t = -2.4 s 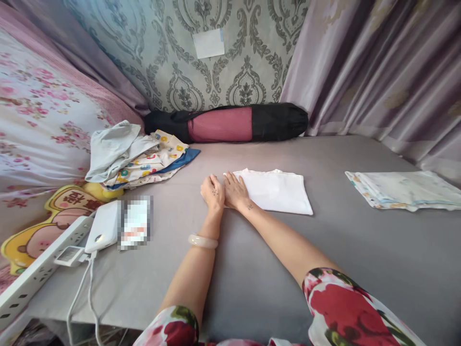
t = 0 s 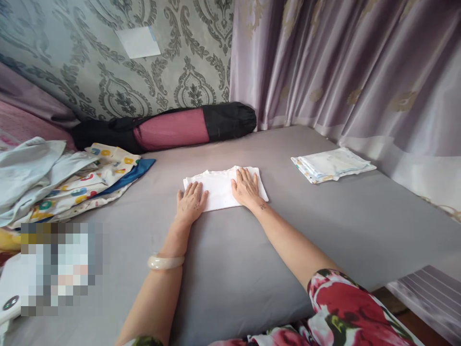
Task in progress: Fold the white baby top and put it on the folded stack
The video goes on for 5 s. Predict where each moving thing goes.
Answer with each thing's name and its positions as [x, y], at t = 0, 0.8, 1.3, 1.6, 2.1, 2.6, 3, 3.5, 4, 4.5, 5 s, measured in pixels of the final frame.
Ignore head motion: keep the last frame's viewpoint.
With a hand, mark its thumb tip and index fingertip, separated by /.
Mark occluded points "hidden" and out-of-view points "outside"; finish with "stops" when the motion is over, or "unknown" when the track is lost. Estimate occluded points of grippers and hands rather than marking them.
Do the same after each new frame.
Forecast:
left hand: [205, 192]/[203, 183] [205, 192]/[203, 184] [205, 193]/[203, 184] [205, 193]/[203, 184] [205, 192]/[202, 183] [199, 182]/[199, 185] [198, 180]/[198, 175] [198, 181]/[200, 175] [197, 179]/[199, 177] [194, 180]/[198, 181] [190, 176]/[193, 173]
right hand: [233, 180]/[237, 170] [240, 177]/[245, 169] [242, 178]/[248, 170] [244, 176]/[251, 169] [243, 177]/[250, 169] [247, 172]/[249, 174] [249, 171]/[248, 165] [249, 171]/[248, 168] [249, 171]/[248, 169] [252, 170]/[249, 170] [254, 168]/[250, 163]

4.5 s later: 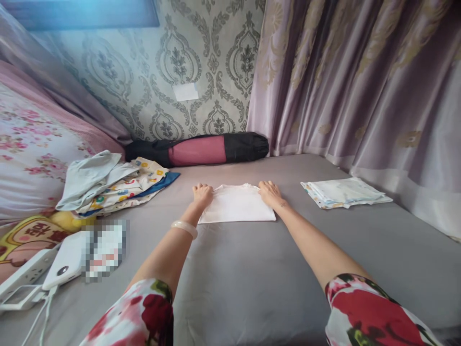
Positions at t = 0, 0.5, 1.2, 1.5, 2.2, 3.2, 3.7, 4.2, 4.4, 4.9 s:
white baby top: [236, 204] [236, 201] [238, 200] [236, 176] [235, 199] stops
left hand: [210, 194]/[213, 195] [208, 189]/[210, 187] [206, 186]/[203, 187] [203, 171]/[203, 169] [200, 206]/[203, 205] [232, 200]/[234, 192] [234, 197]/[233, 192] [226, 197]/[221, 192] [223, 197]/[220, 193] [211, 198]/[209, 192]
right hand: [262, 190]/[259, 190] [263, 187]/[260, 183] [269, 181]/[269, 181] [267, 170]/[266, 169] [269, 204]/[264, 204] [237, 200]/[234, 193] [237, 199]/[234, 192] [246, 196]/[248, 189] [250, 195]/[252, 189] [256, 194]/[262, 188]

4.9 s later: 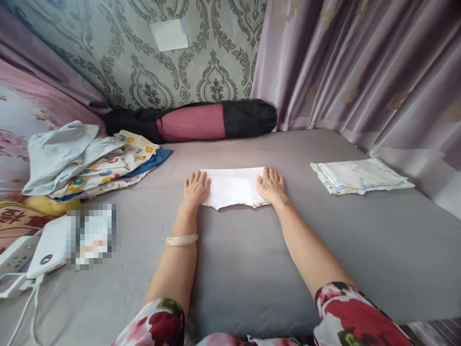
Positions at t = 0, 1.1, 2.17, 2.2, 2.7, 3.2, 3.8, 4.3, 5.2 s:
left hand: [208, 180]/[206, 173] [233, 184]/[231, 176] [224, 179]/[219, 173] [223, 179]/[218, 173] [222, 179]/[218, 174] [213, 179]/[210, 174] [220, 176]/[218, 172] [234, 179]/[233, 172] [201, 190]/[203, 182]
right hand: [259, 176]/[266, 169] [236, 184]/[235, 174] [244, 179]/[245, 170] [245, 179]/[246, 170] [245, 180]/[245, 172] [256, 176]/[259, 170] [249, 175]/[253, 169] [238, 178]/[239, 170] [224, 184]/[226, 174]

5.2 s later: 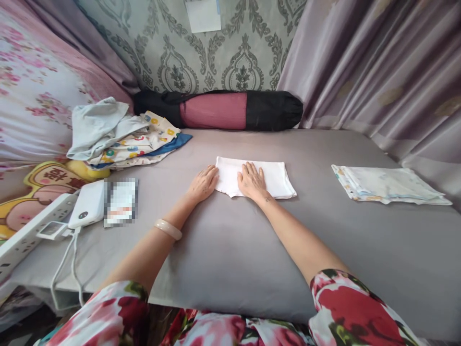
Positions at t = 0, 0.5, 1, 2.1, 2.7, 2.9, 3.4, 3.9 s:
left hand: [217, 176]/[219, 169] [208, 173]/[213, 166] [221, 182]/[226, 173] [223, 185]/[228, 175] [224, 184]/[227, 175] [222, 184]/[224, 174] [220, 181]/[222, 173] [213, 169]/[213, 167]
right hand: [240, 174]/[243, 165] [225, 174]/[227, 166] [226, 176]/[227, 167] [264, 177]/[265, 168] [268, 177]/[271, 169] [273, 177]/[278, 170] [275, 178]/[281, 172] [293, 175]/[289, 181]

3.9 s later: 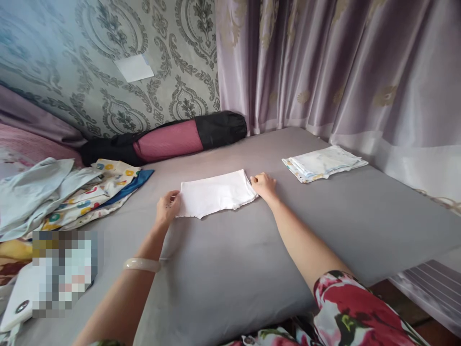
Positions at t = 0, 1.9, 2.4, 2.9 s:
white baby top: [215, 193] [252, 184] [310, 167] [330, 153]
left hand: [179, 196]/[180, 194] [230, 173]/[223, 177] [286, 159]/[280, 164] [308, 152]/[304, 157]
right hand: [253, 177]/[252, 183] [279, 173]/[279, 175] unknown

